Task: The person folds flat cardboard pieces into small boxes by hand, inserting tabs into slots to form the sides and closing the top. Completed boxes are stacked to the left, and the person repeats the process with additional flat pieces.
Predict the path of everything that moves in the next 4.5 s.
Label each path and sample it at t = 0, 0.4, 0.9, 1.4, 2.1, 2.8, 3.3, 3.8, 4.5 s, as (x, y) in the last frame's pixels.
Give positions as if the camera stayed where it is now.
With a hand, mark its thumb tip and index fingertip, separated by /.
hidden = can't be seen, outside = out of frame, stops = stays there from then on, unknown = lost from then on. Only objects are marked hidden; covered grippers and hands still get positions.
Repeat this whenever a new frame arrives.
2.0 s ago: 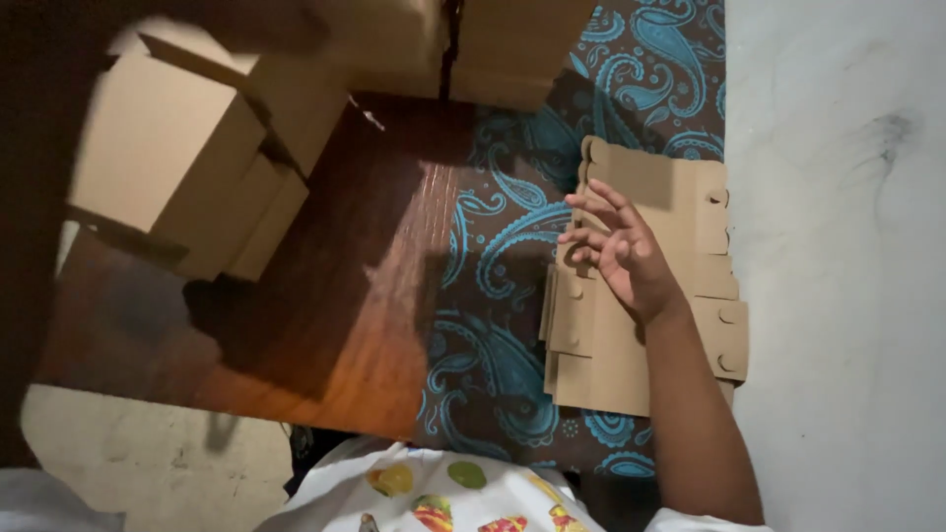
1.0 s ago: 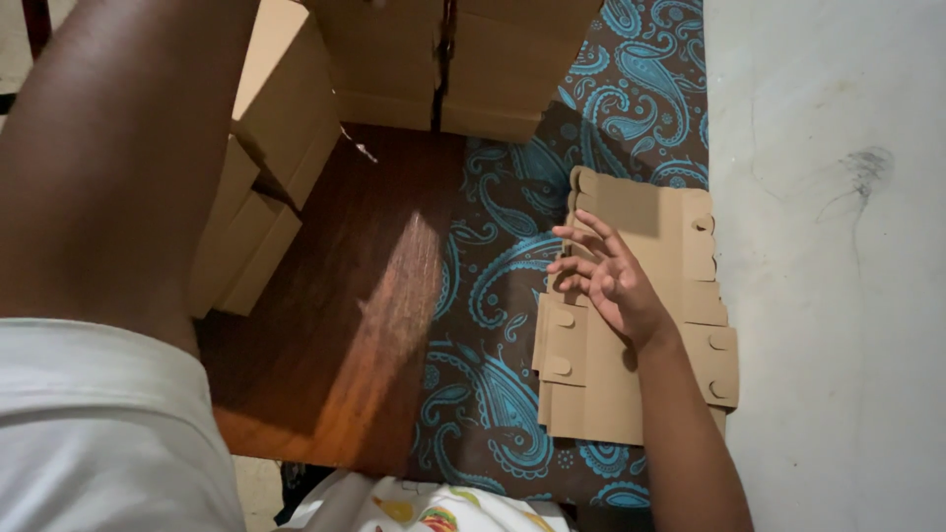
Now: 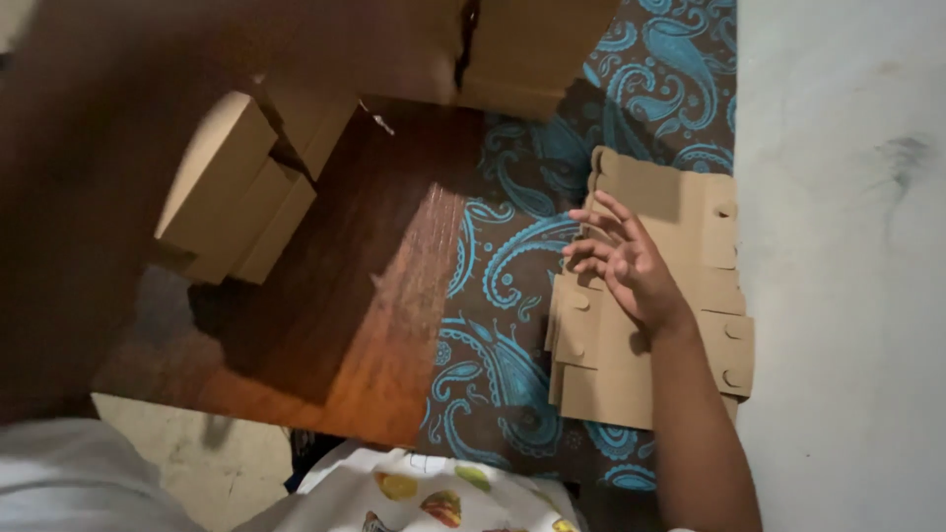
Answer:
left hand: (426, 452)/(435, 397) (499, 363)/(500, 359) (525, 300)/(521, 292) (519, 291)/(512, 289) (517, 292)/(517, 290) (542, 348)/(565, 325) (520, 326)/(559, 306) (521, 330)/(565, 304) (531, 331)/(575, 304)
right hand: (621, 271)/(600, 193) (631, 225)/(631, 217) (550, 304)/(551, 269) (561, 322)/(562, 284) (590, 316)/(588, 282) (584, 311)/(573, 277) (583, 310)/(576, 284) (572, 311)/(587, 290) (597, 318)/(596, 290)

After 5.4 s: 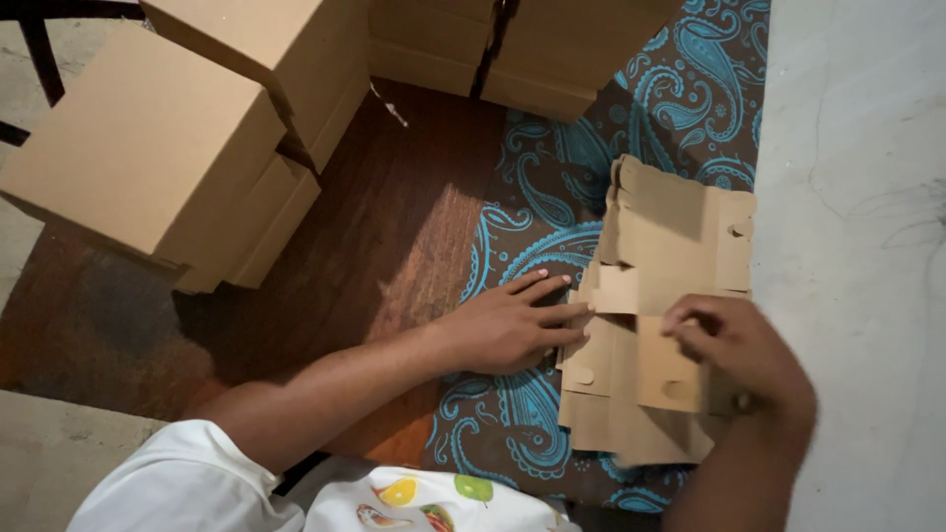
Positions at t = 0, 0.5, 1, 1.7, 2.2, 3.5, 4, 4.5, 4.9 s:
flat die-cut cardboard box blank: (673, 307) (741, 352) outside (486, 297) (495, 280) (492, 289) (489, 296) (485, 320) (481, 319)
left hand: (546, 350)/(584, 335) (554, 364)/(580, 336) (553, 376)/(588, 337) (456, 208)/(472, 142) (454, 152)/(442, 130) (460, 165)/(437, 112) (451, 177)/(469, 158) (471, 235)/(481, 230) (457, 221)/(451, 214)

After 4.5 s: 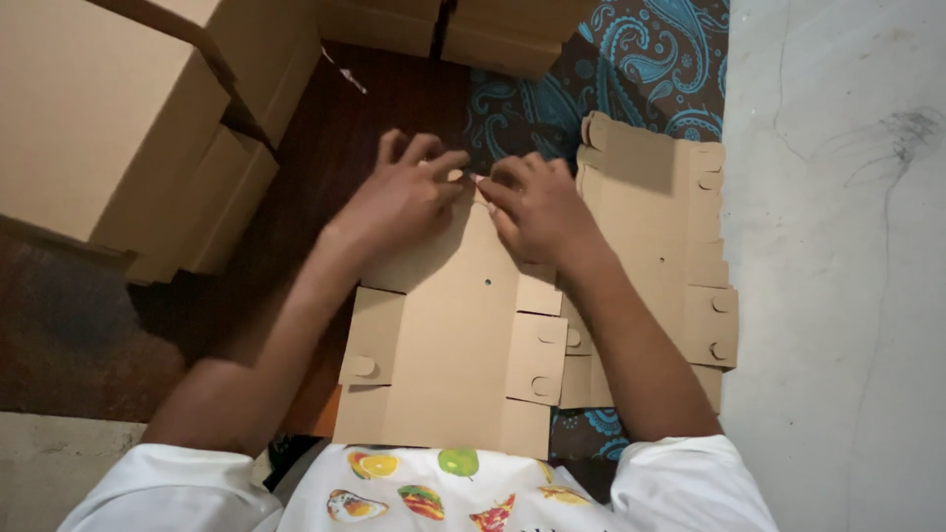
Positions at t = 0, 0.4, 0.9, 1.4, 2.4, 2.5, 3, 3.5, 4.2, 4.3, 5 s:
flat die-cut cardboard box blank: (464, 293) (461, 291) (472, 236) (465, 249) (468, 263) (468, 263) (465, 262) (464, 267) (471, 226) stops
left hand: (442, 206)/(452, 200) (426, 192)/(420, 186) (495, 330)/(512, 266) (493, 275)/(481, 234) (475, 232)/(472, 178) (475, 232)/(471, 169) (458, 226)/(450, 169) (441, 202)/(444, 153) (359, 121)/(369, 77) (379, 133)/(348, 64) (444, 206)/(447, 211)
right hand: (493, 211)/(481, 194) (516, 205)/(520, 195) (559, 127)/(557, 112) (510, 250)/(513, 233) (478, 217)/(478, 171) (475, 217)/(479, 176) (506, 210)/(511, 182) (498, 307)/(467, 229) (571, 117)/(596, 42) (536, 154)/(536, 75) (516, 341)/(495, 318)

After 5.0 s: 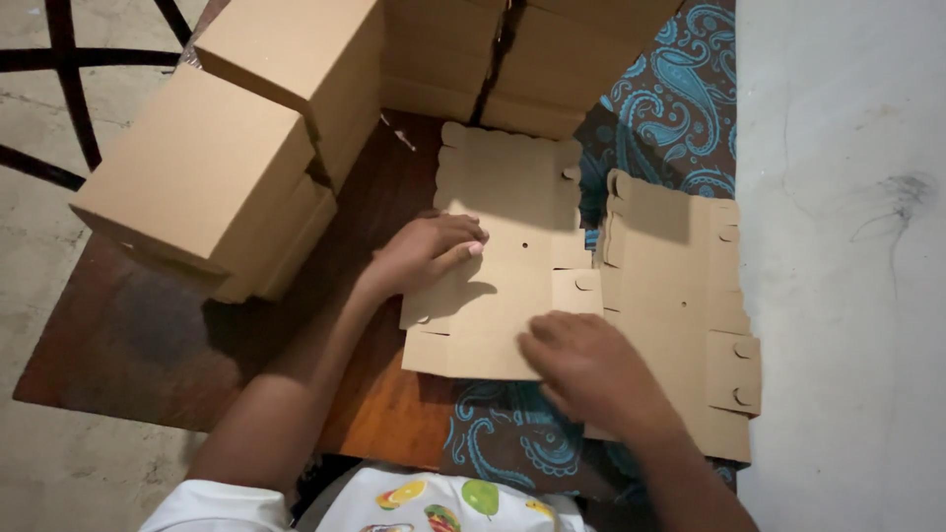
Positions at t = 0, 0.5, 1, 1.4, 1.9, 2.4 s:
flat die-cut cardboard box blank: (503, 260) (502, 211) (512, 212) (506, 211) stops
left hand: (479, 247)/(481, 252) (380, 165)/(442, 197) (460, 225)/(458, 167) (477, 258)/(486, 217) (472, 263)/(488, 221) (474, 263)/(478, 211)
right hand: (543, 373)/(523, 349) (589, 219)/(617, 200) (542, 224)/(558, 192) (486, 267)/(494, 212) (525, 276)/(512, 223) (513, 245)/(544, 198)

